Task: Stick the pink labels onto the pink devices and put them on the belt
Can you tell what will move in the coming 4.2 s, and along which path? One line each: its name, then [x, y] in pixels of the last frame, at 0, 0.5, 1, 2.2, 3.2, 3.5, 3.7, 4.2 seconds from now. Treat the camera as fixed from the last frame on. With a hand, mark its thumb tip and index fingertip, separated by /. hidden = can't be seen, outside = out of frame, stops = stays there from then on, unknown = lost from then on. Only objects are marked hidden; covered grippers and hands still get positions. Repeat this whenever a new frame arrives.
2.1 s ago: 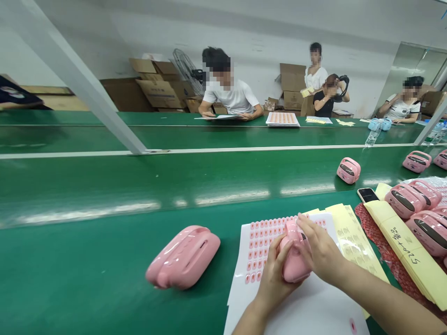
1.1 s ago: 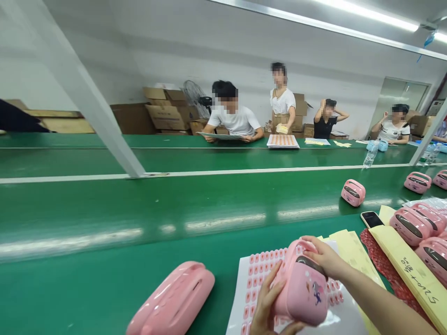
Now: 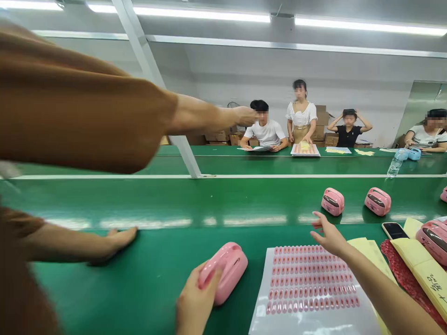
pink device with handle: [223, 272] [290, 285] [316, 294] [295, 265] [300, 268] [303, 268] stops
left hand: [222, 261]/[214, 260] [286, 300]/[284, 282] [303, 281]/[320, 273] [276, 258]/[285, 247] [291, 258]/[290, 245] [295, 261]/[289, 247] stops
right hand: [313, 231]/[313, 212] [292, 254]/[291, 231] [332, 254]/[338, 222] [375, 253]/[377, 257] [357, 250]/[358, 256] [311, 260]/[312, 263] [309, 263]/[309, 266] [310, 263]/[310, 267]

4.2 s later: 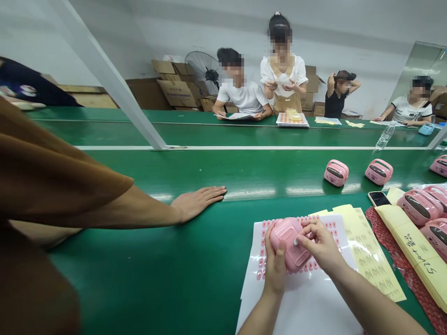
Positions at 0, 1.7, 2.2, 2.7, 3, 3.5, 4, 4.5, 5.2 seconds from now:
pink device with handle: [291, 244] [285, 242] [283, 239] [274, 237] [280, 239] [270, 235] [272, 237] stops
right hand: [297, 237]/[297, 241] [299, 247]/[288, 252] [321, 217]/[309, 199] [313, 214]/[310, 195] [299, 220]/[309, 197] [289, 224]/[301, 209] [285, 230]/[295, 210] [288, 231]/[292, 213] [284, 230]/[302, 204]

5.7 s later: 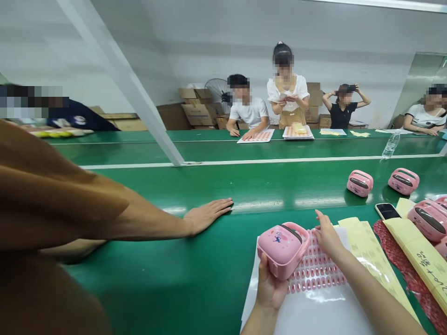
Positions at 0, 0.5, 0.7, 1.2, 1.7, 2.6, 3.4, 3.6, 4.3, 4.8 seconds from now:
pink device with handle: [283, 249] [293, 250] [306, 258] [313, 260] [312, 260] [310, 260] [308, 263] [296, 260] [311, 265] [320, 239]
left hand: [269, 254]/[271, 233] [296, 273]/[274, 235] [311, 288]/[295, 241] [312, 291]/[305, 248] [313, 288]/[304, 247] [313, 283]/[298, 244] [306, 290]/[287, 246] [276, 292]/[274, 238] [316, 303]/[301, 259] [310, 283]/[307, 258]
right hand: [318, 229]/[313, 211] [322, 224]/[323, 204] [323, 232]/[322, 207] [312, 252]/[307, 221] [313, 252]/[302, 225] [328, 272]/[294, 237] [305, 237]/[302, 221] [305, 233]/[302, 224] [311, 232]/[304, 225] [322, 211]/[320, 201]

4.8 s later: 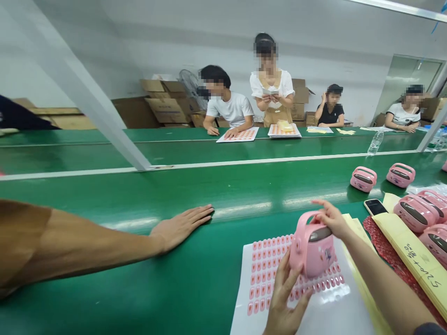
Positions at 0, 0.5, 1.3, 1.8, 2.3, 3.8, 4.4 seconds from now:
pink device with handle: [313, 246] [315, 182] [335, 178] stops
white sheet of pink labels: [297, 296] [297, 296] [293, 280] [293, 275] [282, 271] [282, 278] [300, 284]
yellow printed sticker sheets: [363, 247] [363, 247] [372, 263] [378, 259] [376, 253] [371, 258] [368, 262]
left hand: [304, 290]/[300, 265] [323, 311]/[330, 289] [315, 305]/[323, 278] outside/[366, 306] [372, 332]/[362, 294] [233, 266]/[222, 262] [250, 262]/[242, 255]
right hand: [313, 213]/[310, 202] [320, 174]/[322, 169] [377, 260]/[372, 242] [382, 275]/[377, 252] [384, 286]/[375, 260] [330, 240]/[329, 225] [343, 238]/[349, 220]

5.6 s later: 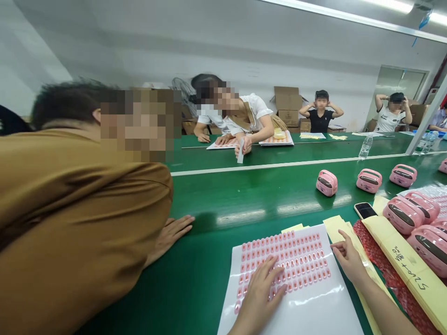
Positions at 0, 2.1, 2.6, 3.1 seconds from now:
right hand: [335, 247]/[336, 232] [329, 244]/[330, 226] [329, 244]/[330, 226] [332, 247]/[333, 232]

